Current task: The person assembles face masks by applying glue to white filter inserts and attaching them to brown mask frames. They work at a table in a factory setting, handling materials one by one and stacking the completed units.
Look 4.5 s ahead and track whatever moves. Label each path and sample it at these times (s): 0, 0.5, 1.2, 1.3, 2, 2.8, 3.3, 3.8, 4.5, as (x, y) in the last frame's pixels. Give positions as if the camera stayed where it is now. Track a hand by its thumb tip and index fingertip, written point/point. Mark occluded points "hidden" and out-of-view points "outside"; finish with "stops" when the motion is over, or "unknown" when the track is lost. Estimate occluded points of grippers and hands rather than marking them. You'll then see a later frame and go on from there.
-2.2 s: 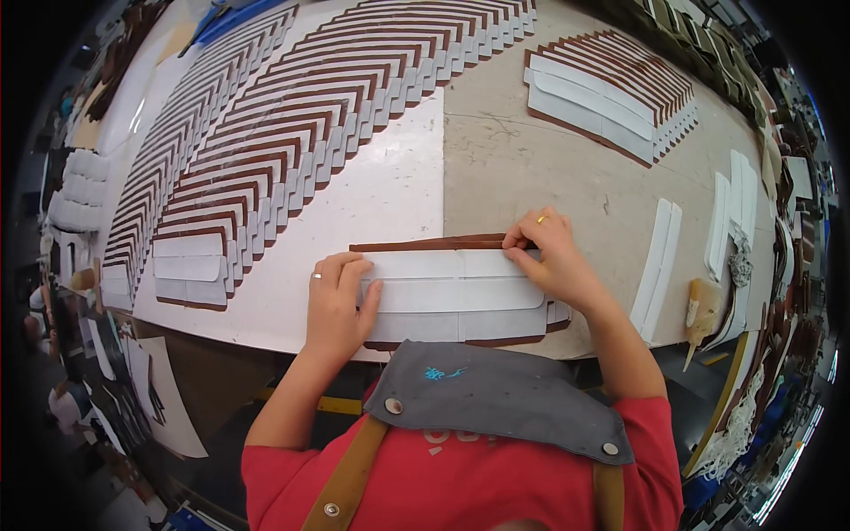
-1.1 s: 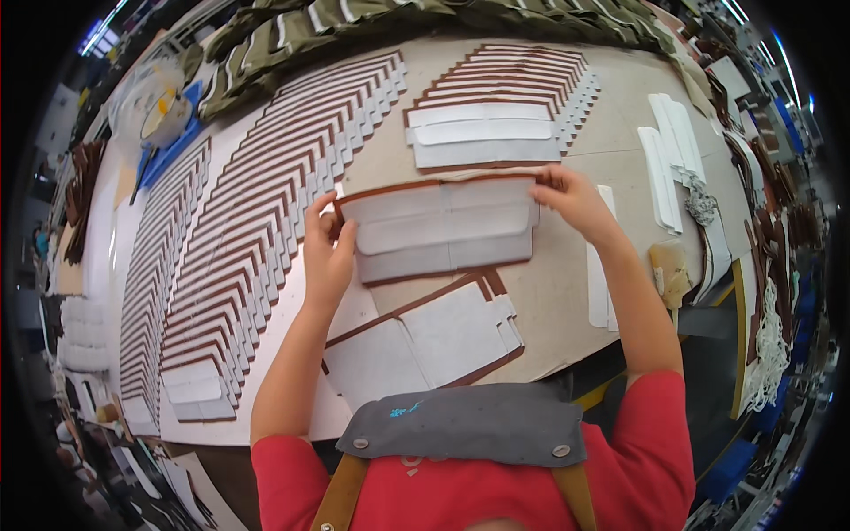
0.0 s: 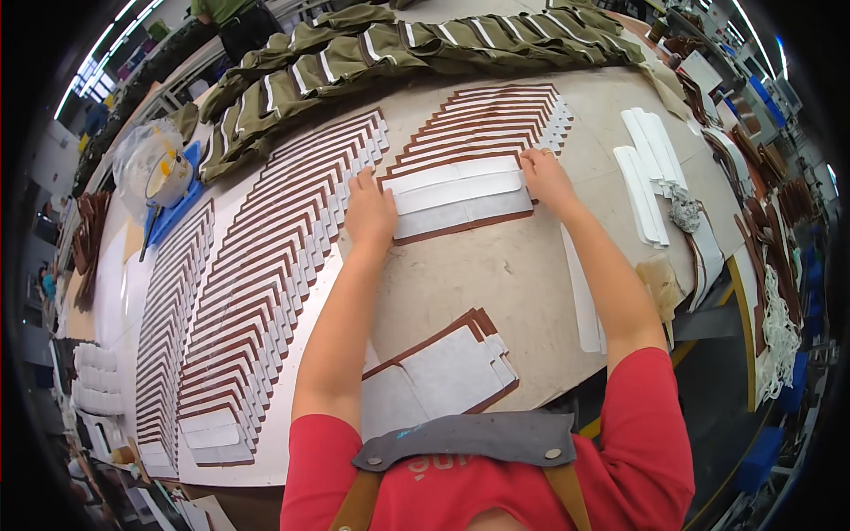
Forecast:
white slotted insert: (584, 295) (590, 294) (459, 269) (406, 308) (412, 388) (413, 383) stops
left hand: (385, 191)/(367, 171) (390, 270)/(380, 251) (410, 370)/(407, 347) (396, 357)/(402, 341) (374, 434)/(355, 436) (373, 430)/(362, 410) (371, 433)/(359, 411) (370, 434)/(358, 414) (414, 411)/(414, 393)
right hand: (525, 162)/(526, 156) (569, 242)/(576, 240) (535, 249)/(520, 235) (515, 272)/(495, 254) (492, 366)/(493, 331) (492, 362)/(479, 350) (488, 364)/(472, 344) (496, 351)/(482, 334) (417, 362)/(411, 358)

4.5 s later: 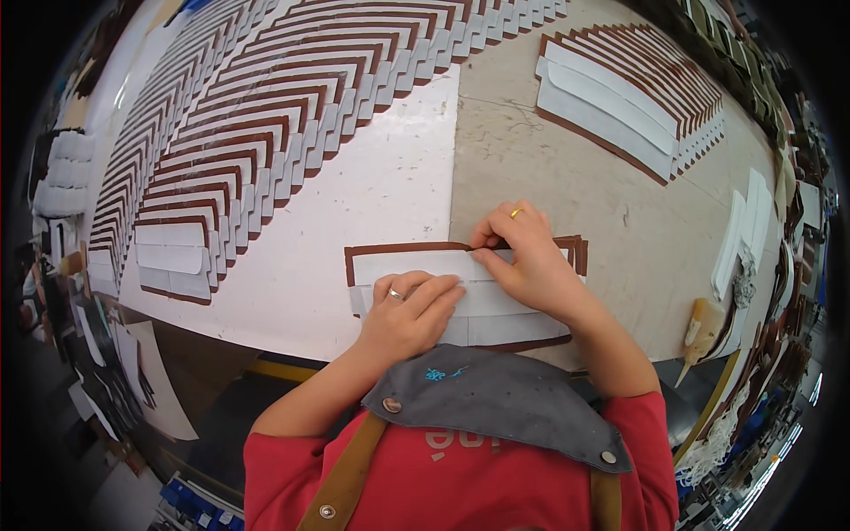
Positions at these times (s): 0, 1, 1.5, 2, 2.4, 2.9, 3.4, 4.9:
brown-edged panel with white lining: (465, 296) (465, 293) (485, 256) (602, 121) (601, 124) (627, 131) stops
white slotted insert: (465, 280) (464, 279) (488, 240) (603, 109) (604, 110) (632, 117) stops
left hand: (441, 310)/(458, 291) (343, 290)/(338, 251) (374, 211)/(359, 162) (518, 59)/(516, 29) (514, 66)/(513, 40) (553, 86)/(564, 70) (554, 92)/(560, 73) (658, 209)/(672, 200)
right hand: (483, 257)/(482, 249) (485, 254)/(489, 247) (580, 260)/(579, 242) (657, 128)/(667, 126) (653, 128)/(668, 125) (665, 124)/(673, 119) (663, 118)/(667, 112) (714, 236)/(715, 239)

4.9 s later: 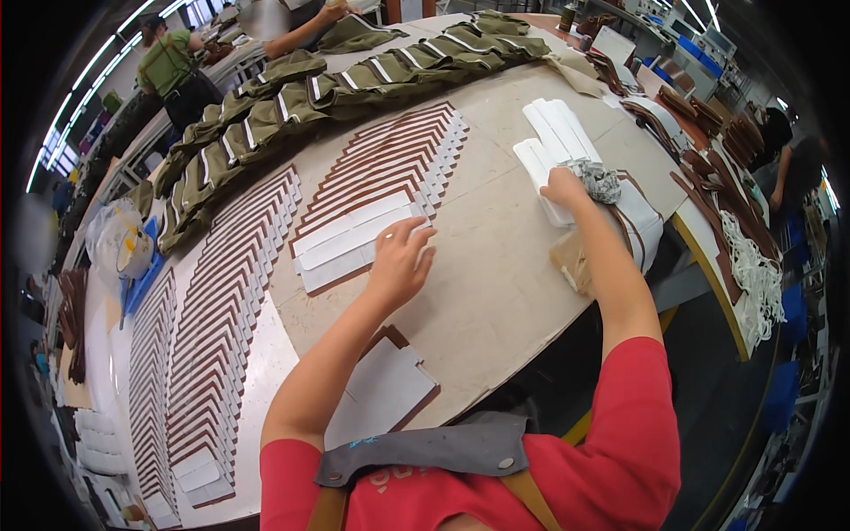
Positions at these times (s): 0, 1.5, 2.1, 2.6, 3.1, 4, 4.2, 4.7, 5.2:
white slotted insert: hidden hidden (656, 112) (448, 308) (360, 325) (416, 304) (414, 305) (362, 300) (421, 337)
white slotted insert: hidden hidden hidden hidden hidden hidden hidden (560, 245) (459, 304)
white slotted insert: hidden hidden hidden hidden (595, 211) hidden hidden (604, 242) (476, 285)
left hand: (431, 251)/(433, 235) (542, 221)/(542, 206) (537, 202)/(530, 190) (453, 312)/(448, 296) (356, 317)/(361, 316) (430, 323)/(427, 312) (430, 323)/(426, 315) (364, 323)/(359, 315) (411, 343)/(402, 329)
right hand: (547, 189)/(553, 187) (539, 192)/(548, 186) (666, 137)/(661, 136) (459, 306)/(461, 304) (617, 227)/(614, 208) (442, 332)/(441, 317) (443, 334)/(442, 321) (594, 231)/(599, 237) (462, 321)/(463, 318)

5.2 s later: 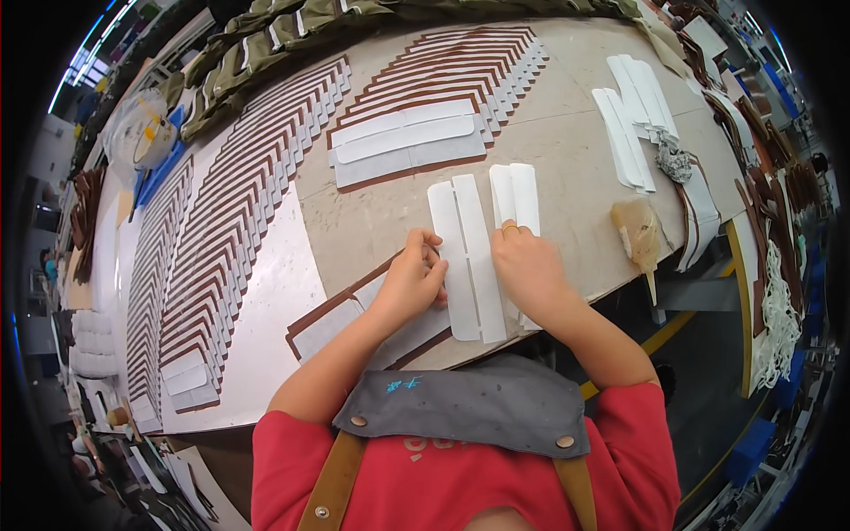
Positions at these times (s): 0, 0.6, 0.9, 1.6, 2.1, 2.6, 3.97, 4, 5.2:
white slotted insert: (526, 219) (524, 222) (527, 228) (553, 228) (554, 228) (554, 230) (574, 219) stops
white slotted insert: hidden hidden hidden hidden hidden (575, 232) (642, 181) (640, 181) (619, 179)
left hand: (445, 264)/(438, 246) (436, 264)/(434, 253) (432, 263)/(430, 252) (546, 258)/(542, 236) (548, 254)/(547, 234) (543, 249)/(549, 238) (560, 238)/(545, 202) (559, 239)/(544, 202) (440, 267)/(442, 251)
right hand: (505, 253)/(507, 250) (498, 265)/(510, 251) (526, 251)/(522, 241) (555, 233)/(556, 237) (559, 236)/(557, 232) (557, 242)/(560, 230) (650, 180)/(658, 174) (652, 181)/(660, 176) (614, 230)/(632, 202)

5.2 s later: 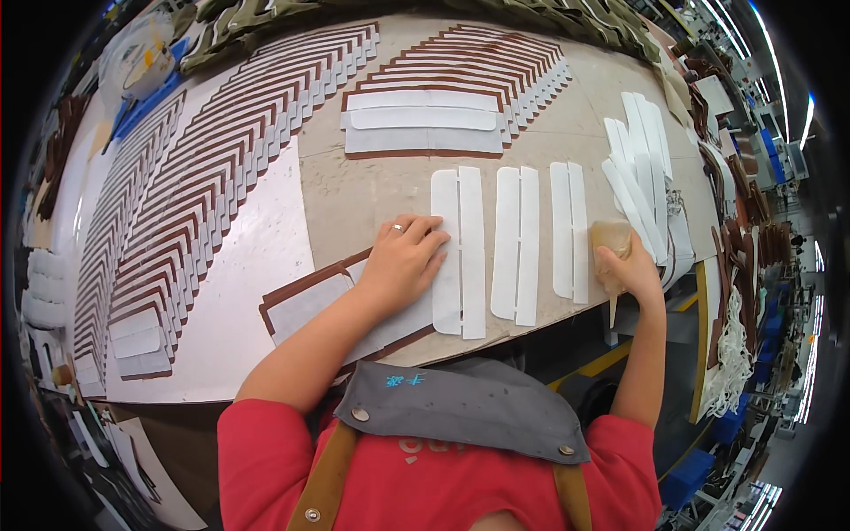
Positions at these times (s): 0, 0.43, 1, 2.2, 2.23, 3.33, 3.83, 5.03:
glue squeeze bottle: (611, 255) (610, 177) (531, 136) (523, 204) (524, 208) (533, 138) (532, 162) (533, 235)
right hand: (603, 250)/(621, 228) (633, 193)/(604, 171) (539, 132)/(531, 127) (531, 198)/(530, 195) (530, 204)/(530, 199) (544, 129)/(535, 132) (541, 153)/(536, 153) (536, 239)/(538, 216)

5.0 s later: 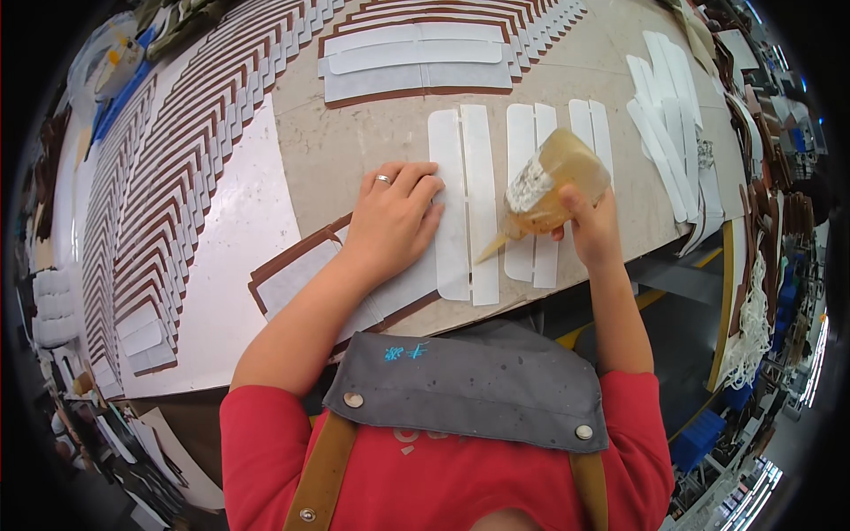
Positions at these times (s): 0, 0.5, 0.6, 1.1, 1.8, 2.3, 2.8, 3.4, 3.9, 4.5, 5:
glue squeeze bottle: (555, 185) (549, 257) (561, 251) (563, 71) (575, 104) (573, 196) (635, 122) (613, 98) (607, 178) (630, 101) (618, 122)
left hand: (433, 207)/(436, 188) (432, 206)/(436, 188) (433, 207)/(436, 188) (433, 206)/(436, 187) (433, 206)/(438, 187) (429, 206)/(436, 187) (430, 206)/(437, 186) (497, 238)/(508, 222) (495, 233)/(505, 220) stops
right hand: (558, 188)/(559, 160) (532, 325)/(543, 207) (549, 315)/(559, 197) (555, 75)/(586, 61) (581, 98)/(587, 94) (581, 194)/(580, 171) (657, 126)/(633, 114) (626, 92)/(613, 92) (619, 175)/(615, 164) (643, 99)/(627, 92) (631, 116)/(623, 113)

